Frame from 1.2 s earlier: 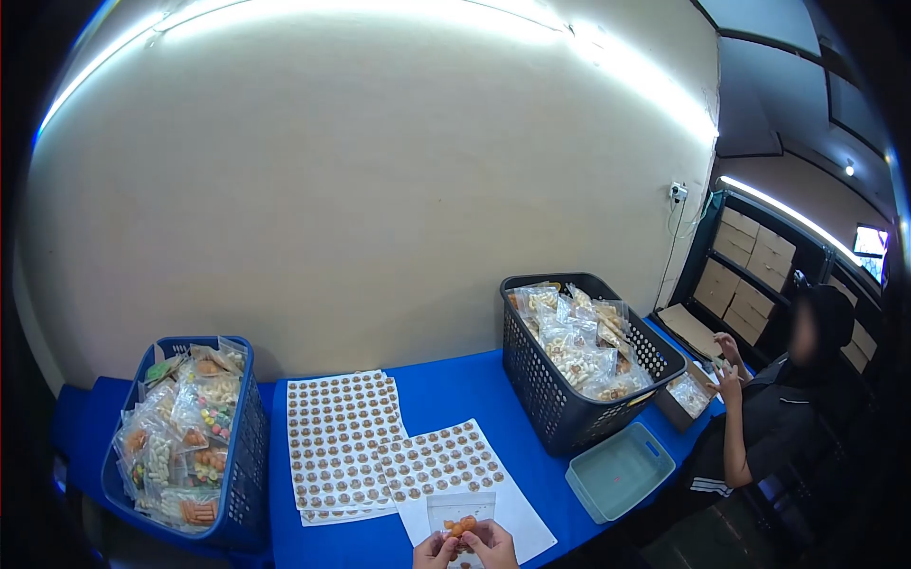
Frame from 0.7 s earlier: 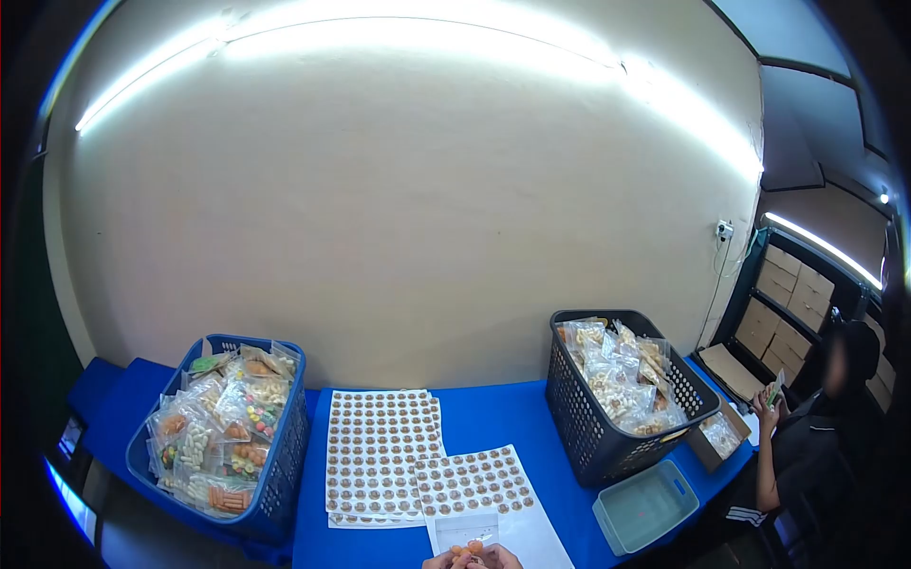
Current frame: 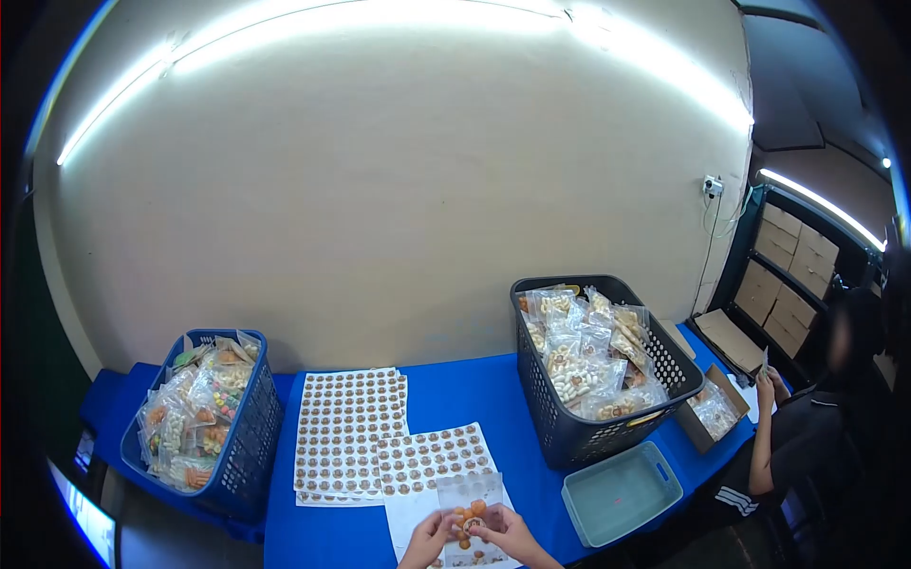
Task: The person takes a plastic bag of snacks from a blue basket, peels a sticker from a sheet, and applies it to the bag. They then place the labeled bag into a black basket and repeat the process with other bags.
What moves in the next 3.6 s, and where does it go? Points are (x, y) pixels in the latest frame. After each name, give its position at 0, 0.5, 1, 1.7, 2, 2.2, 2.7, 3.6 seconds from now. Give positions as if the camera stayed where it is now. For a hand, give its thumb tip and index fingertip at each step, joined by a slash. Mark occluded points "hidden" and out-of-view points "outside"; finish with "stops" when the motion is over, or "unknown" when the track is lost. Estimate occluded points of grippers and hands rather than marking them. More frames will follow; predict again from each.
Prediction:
clear plastic bag of orange snacks: (471, 518) (524, 503) (496, 510) (505, 485) (485, 499) (466, 492) (484, 479) (591, 388)
left hand: (453, 521)/(455, 514) (518, 489)/(516, 487) (483, 486)/(481, 488) (517, 496)/(511, 484) (490, 495)/(486, 489) (468, 490)/(467, 490) (468, 449)/(474, 457) (514, 472)/(518, 464)
right hand: (473, 528)/(478, 516) (529, 483)/(534, 478) (526, 503)/(527, 504) (517, 491)/(511, 490) (491, 494)/(496, 483) (473, 496)/(478, 491) (497, 498)/(504, 498) (622, 420)/(603, 419)

